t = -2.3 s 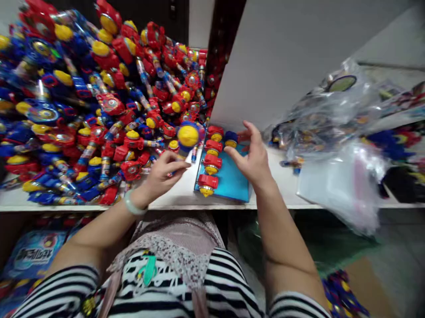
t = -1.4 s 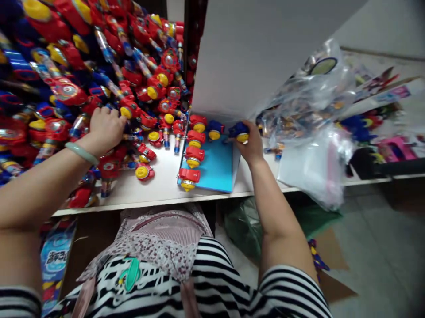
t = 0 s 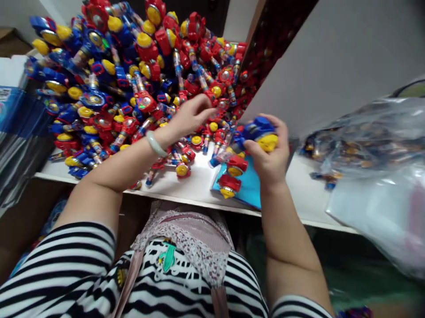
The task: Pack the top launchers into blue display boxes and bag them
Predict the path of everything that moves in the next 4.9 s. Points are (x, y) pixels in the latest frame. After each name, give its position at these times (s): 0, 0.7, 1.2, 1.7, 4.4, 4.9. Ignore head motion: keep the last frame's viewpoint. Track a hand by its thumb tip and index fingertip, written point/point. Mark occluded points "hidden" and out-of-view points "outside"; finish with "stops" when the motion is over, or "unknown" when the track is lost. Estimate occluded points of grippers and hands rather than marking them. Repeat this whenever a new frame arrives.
blue top launcher: (259, 135) (264, 164) (261, 162) (257, 160) stops
blue top launcher: hidden hidden (214, 130) (293, 167) (281, 170) (281, 170)
blue top launcher: hidden hidden hidden hidden (172, 117) (250, 180)
left hand: (213, 112)/(209, 113) (190, 137)/(185, 128) (229, 109)/(220, 117) (196, 126)/(194, 120) (167, 108)/(161, 105) (265, 155)/(250, 171)
right hand: (245, 140)/(263, 112) (250, 163)/(259, 150) (221, 150)/(233, 112) (280, 171)/(306, 160) (251, 183)/(263, 170) (250, 193)/(269, 174)

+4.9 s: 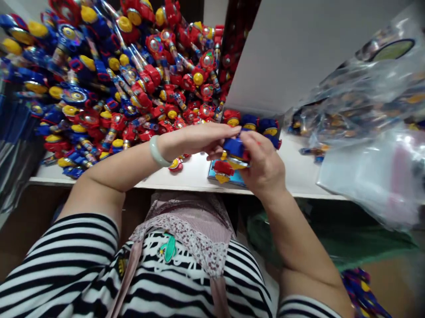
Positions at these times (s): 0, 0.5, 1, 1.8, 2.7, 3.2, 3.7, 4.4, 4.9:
blue display box: (249, 146) (249, 146) (249, 146) (249, 146) (249, 146) (249, 146) (249, 146) (249, 146) (269, 137)
blue top launcher: (234, 150) (259, 176) (248, 176) stops
red top launcher: hidden (175, 164) (198, 131) (285, 160) (263, 163) (276, 161) stops
red top launcher: hidden hidden hidden (169, 148) (194, 120) (402, 176) (294, 187) (271, 181) (276, 179)
left hand: (244, 121)/(235, 144) (178, 170)/(178, 163) (204, 132)/(201, 122) (183, 151)/(186, 146) (202, 138)/(209, 126) (296, 150)/(299, 143) (270, 139)/(271, 135) (276, 140)/(275, 136) outside/(275, 42)
right hand: (236, 164)/(247, 137) (248, 182)/(268, 174) (246, 182)/(274, 151) (276, 166)/(293, 153) (267, 170)/(266, 155) (336, 180)/(401, 154) (279, 191)/(297, 184) (264, 194)/(273, 177) (406, 23)/(334, 57)

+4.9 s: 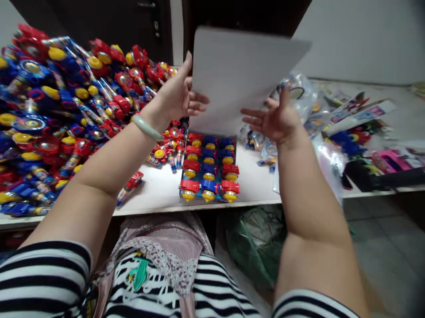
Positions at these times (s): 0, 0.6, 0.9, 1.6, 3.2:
blue top launcher: (209, 189) (209, 189) (209, 189) (209, 189) (216, 182)
left hand: (188, 49)/(209, 86) (199, 135)/(195, 125) unknown
right hand: (278, 82)/(252, 96) (245, 143)/(246, 131) (242, 164)/(242, 150) (240, 171)/(238, 153) (225, 191)/(228, 192)

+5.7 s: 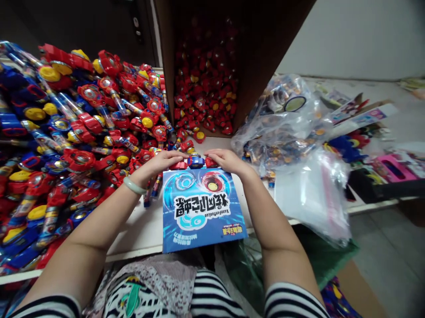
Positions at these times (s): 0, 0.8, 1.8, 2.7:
blue display box: (201, 203) (198, 213) stops
clear plastic bag: hidden (317, 199) (198, 183) (174, 164)
left hand: (187, 158)/(188, 158) (163, 175)/(165, 170) (205, 181)/(218, 169) (145, 162)/(141, 114)
right hand: (204, 156)/(202, 156) (309, 198)/(305, 198) unknown

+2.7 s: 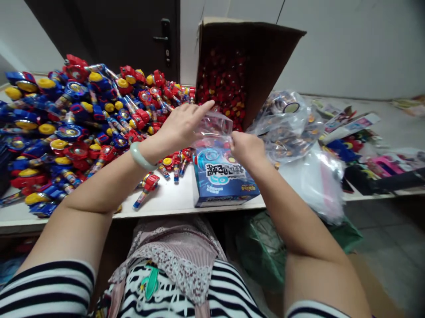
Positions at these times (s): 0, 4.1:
left hand: (199, 132)/(206, 101) (196, 163)/(194, 162)
right hand: (235, 142)/(234, 142) (235, 164)/(234, 160)

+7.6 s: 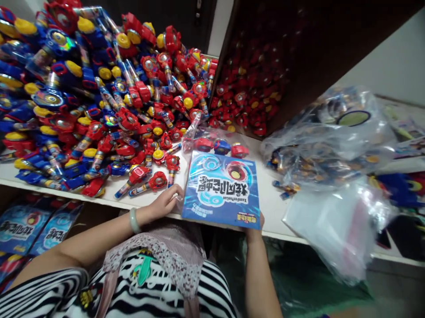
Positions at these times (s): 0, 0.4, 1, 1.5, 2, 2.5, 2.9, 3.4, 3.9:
clear plastic bag: (216, 163) (211, 175) (208, 185) (207, 190) (199, 206) (187, 217) (167, 221) (182, 216) (189, 205)
left hand: (179, 196)/(182, 197) (167, 202)/(168, 204) (168, 211)/(167, 211) (168, 220)/(169, 222) (136, 210)/(132, 214) (119, 215)/(125, 214) (123, 213)/(128, 208) (113, 210)/(120, 207) (124, 210)/(123, 206)

